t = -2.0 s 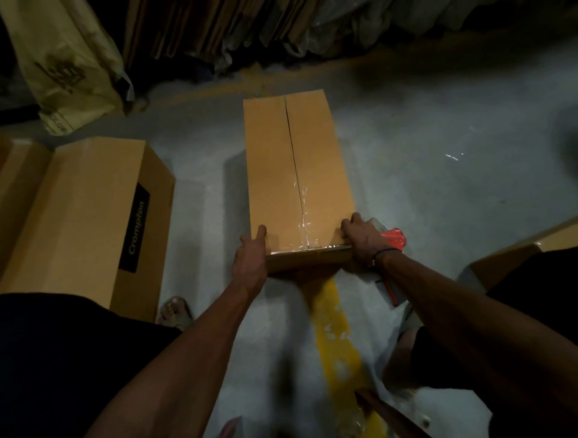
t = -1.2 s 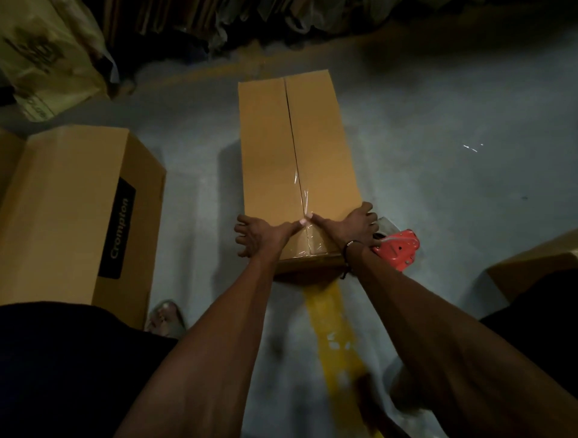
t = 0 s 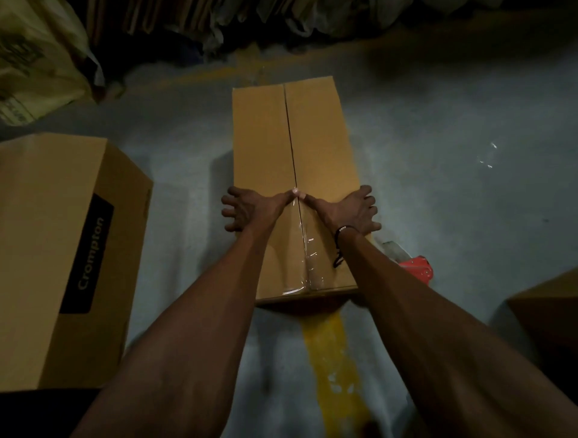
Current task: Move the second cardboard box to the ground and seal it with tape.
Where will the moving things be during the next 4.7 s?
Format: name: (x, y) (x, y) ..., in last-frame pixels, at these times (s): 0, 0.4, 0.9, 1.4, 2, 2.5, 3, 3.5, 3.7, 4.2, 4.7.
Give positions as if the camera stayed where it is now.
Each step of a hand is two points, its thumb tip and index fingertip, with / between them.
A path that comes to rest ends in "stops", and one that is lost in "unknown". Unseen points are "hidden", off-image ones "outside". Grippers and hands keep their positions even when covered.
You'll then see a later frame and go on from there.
brown cardboard box: (297, 190) (298, 205) (301, 261) (304, 230) hidden hidden hidden outside outside outside outside
left hand: (297, 189)/(232, 193) (284, 205)/(223, 206) (283, 264)/(223, 258) (262, 242)/(226, 236) unknown
right hand: (300, 189)/(362, 194) (306, 208)/(363, 206) (323, 266)/(374, 247) (343, 238)/(381, 197) unknown

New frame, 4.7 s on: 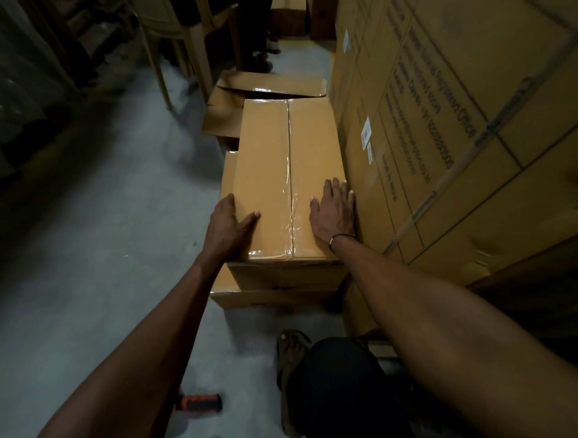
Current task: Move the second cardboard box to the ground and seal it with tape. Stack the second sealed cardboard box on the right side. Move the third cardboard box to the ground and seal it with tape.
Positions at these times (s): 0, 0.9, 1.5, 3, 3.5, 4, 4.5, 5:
brown cardboard box: (289, 190) (283, 202) stops

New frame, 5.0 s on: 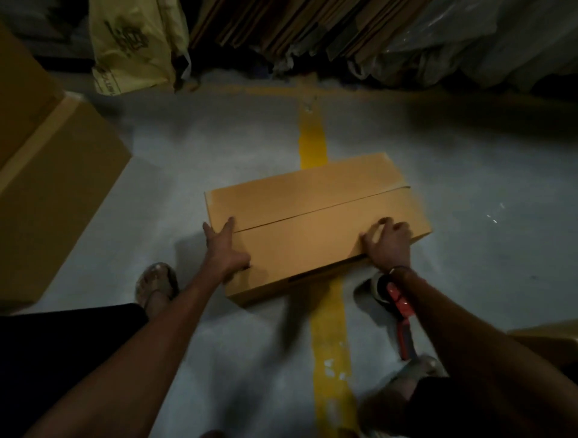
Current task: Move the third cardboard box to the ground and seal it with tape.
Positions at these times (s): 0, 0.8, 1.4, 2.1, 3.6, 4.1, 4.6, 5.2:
brown cardboard box: (314, 224) (307, 215) stops
red tape dispenser: (395, 296) (395, 296) (407, 293) (485, 269) (307, 106) (309, 75) (290, 91) (254, 139)
left hand: (251, 262)/(229, 219) (252, 215)/(223, 192) (383, 244)/(375, 207) (378, 233)/(373, 204) (245, 119)/(281, 149) (218, 122)/(267, 141) (228, 141)/(240, 148) (154, 172)/(152, 180)
right hand: (364, 234)/(383, 229) (376, 229)/(403, 215) (415, 297)/(404, 318) (502, 289)/(453, 297) (365, 85)/(308, 138) (354, 76)/(299, 130) (333, 81)/(292, 140) (290, 116)/(283, 158)

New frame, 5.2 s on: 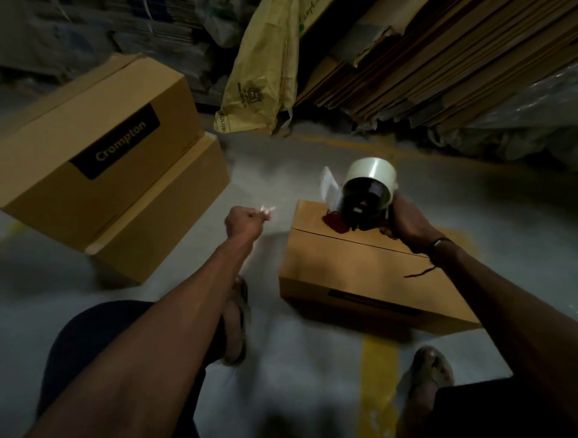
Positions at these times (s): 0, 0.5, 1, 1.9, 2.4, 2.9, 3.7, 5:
brown cardboard box: (377, 269) (377, 269) (377, 269) (377, 269) (377, 269) (377, 269) (382, 259) (340, 239)
red tape dispenser: (361, 200) (346, 216) (334, 227) (331, 227) (343, 231) (413, 249) (413, 248) (433, 250)
left hand: (274, 209)/(270, 214) (276, 219)/(273, 224) (275, 226)/(273, 235) (283, 224)/(288, 235) (299, 227)/(294, 237) (310, 231)/(292, 218) (425, 305)/(402, 261) (385, 301)/(394, 248)
right hand: (394, 187)/(378, 216) (369, 215)/(375, 209) (366, 223)/(373, 235) (356, 216)/(361, 230) (368, 222)/(369, 232) (435, 245)/(440, 248) (444, 236)/(437, 249) (463, 242)/(452, 264)

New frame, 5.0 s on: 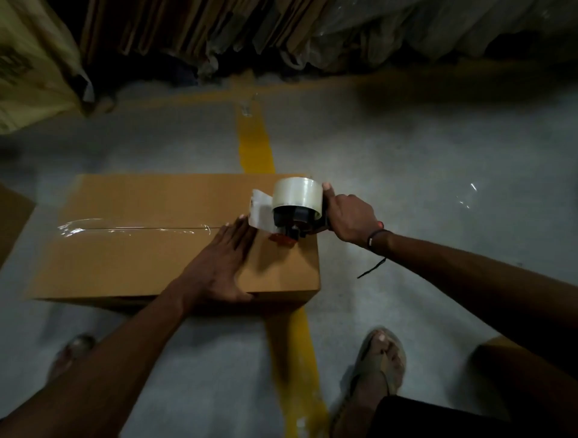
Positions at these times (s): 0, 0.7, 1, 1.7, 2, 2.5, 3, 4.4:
red tape dispenser: (293, 211) (333, 217) (335, 217) (361, 203) (371, 214) (362, 238) (366, 243) (366, 243)
left hand: (259, 299)/(254, 222) (310, 248)/(273, 224) (351, 182)/(296, 202) (321, 208)/(306, 209) (311, 244)/(299, 214) (307, 251)/(290, 218) (306, 253)/(290, 219) (211, 255)/(211, 228)
right hand: (325, 186)/(328, 215) (360, 190)/(375, 218) (355, 187)/(371, 214) (392, 188)/(400, 202) (364, 235)/(369, 241) (356, 267)/(357, 273) (333, 226)/(338, 219) (216, 249)/(223, 224)

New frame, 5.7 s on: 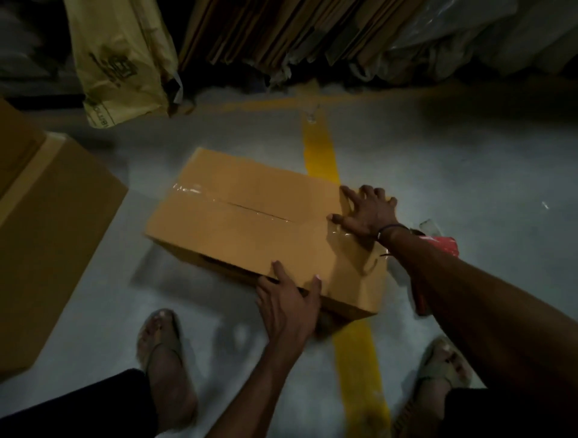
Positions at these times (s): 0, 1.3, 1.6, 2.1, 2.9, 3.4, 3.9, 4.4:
brown cardboard box: (271, 233) (321, 221) stops
red tape dispenser: (435, 248) (427, 249) (432, 241) (451, 201) (375, 225) (405, 228) (337, 284) (350, 278)
left hand: (317, 277)/(274, 262) (380, 280)/(382, 256) (379, 281)/(386, 257) (345, 294)/(351, 283) (296, 346)/(322, 329) (328, 317)/(341, 325) (272, 303)/(271, 309) (247, 302)/(245, 311)
right hand: (330, 217)/(344, 187) (431, 257)/(424, 276) (455, 252)/(429, 278) (574, 211)/(466, 264) (535, 253)/(371, 309) (525, 253)/(399, 308) (428, 272)/(375, 345) (394, 259)/(393, 320)

